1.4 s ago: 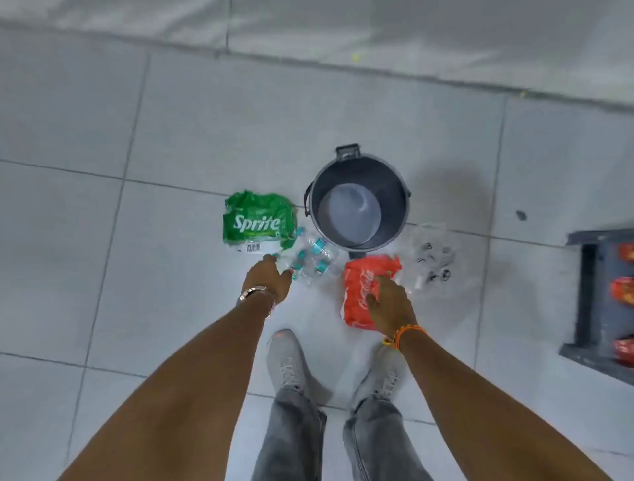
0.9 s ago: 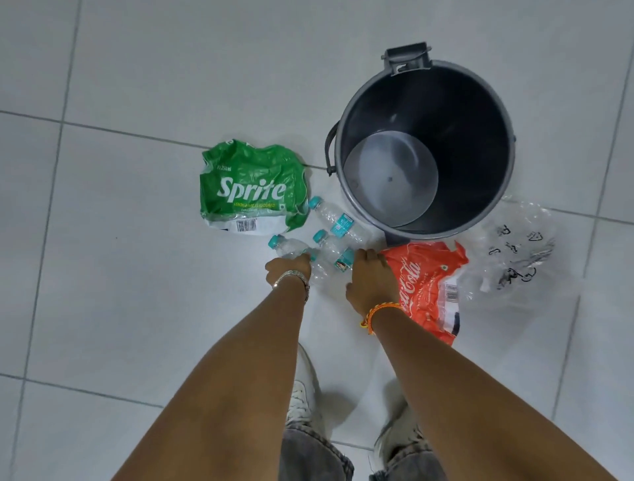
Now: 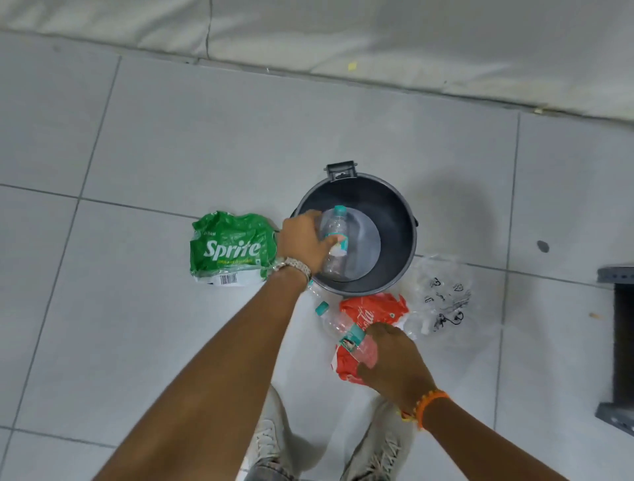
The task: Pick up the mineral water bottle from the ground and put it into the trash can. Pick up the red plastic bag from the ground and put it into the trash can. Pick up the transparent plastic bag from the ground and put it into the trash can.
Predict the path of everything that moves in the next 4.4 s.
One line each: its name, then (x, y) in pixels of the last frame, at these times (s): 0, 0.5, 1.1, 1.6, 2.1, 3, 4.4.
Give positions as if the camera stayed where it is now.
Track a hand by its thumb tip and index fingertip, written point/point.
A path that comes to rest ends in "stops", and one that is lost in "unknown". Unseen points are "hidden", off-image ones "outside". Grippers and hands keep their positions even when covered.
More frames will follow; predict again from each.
small clear water bottle with teal cap: (337, 241) (330, 243) (322, 244) (322, 244) hidden hidden hidden
small clear water bottle with teal cap: (348, 335) (367, 247) (345, 248) (345, 248) hidden hidden hidden
small clear water bottle with teal cap: (315, 288) (315, 288) (315, 288) (315, 288) (315, 288) (315, 288) (289, 280)
red Coca-Cola plastic bag: (369, 327) (369, 327) (365, 337) (460, 328) (346, 234) (352, 248) (352, 248)
transparent plastic bag with black print: (442, 300) (442, 300) (442, 300) (442, 300) (442, 300) (479, 271) (341, 240)
left hand: (342, 239)/(321, 221) (301, 245)/(301, 223) (299, 247)/(297, 226) (299, 250)/(300, 230) (298, 250)/(301, 230) (297, 251)/(297, 231) (223, 365)/(225, 352)
right hand: (355, 366)/(364, 336) (354, 276)/(378, 263) (368, 349)/(409, 354) (483, 345)/(519, 304) (329, 277)/(330, 271) (455, 270)/(482, 268) (288, 308)/(269, 281)

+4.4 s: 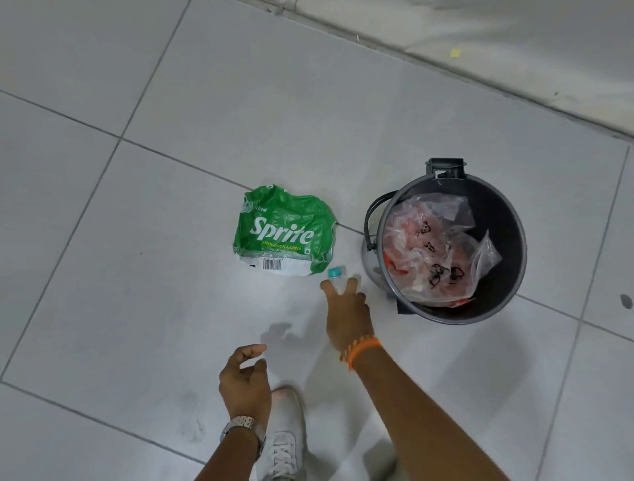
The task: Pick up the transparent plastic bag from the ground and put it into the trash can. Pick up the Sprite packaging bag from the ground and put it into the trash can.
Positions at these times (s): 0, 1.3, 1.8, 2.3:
small clear water bottle with teal cap: (346, 282) (420, 236) hidden hidden
green Sprite packaging bag: (284, 232) (298, 214) (506, 283) (460, 223)
left hand: (259, 365)/(264, 351) (257, 237)/(255, 238) (444, 250)/(459, 178) (431, 269)/(438, 208)
right hand: (343, 314)/(325, 278) (518, 439)/(479, 418) (543, 397)/(549, 356) (508, 255)/(513, 231)

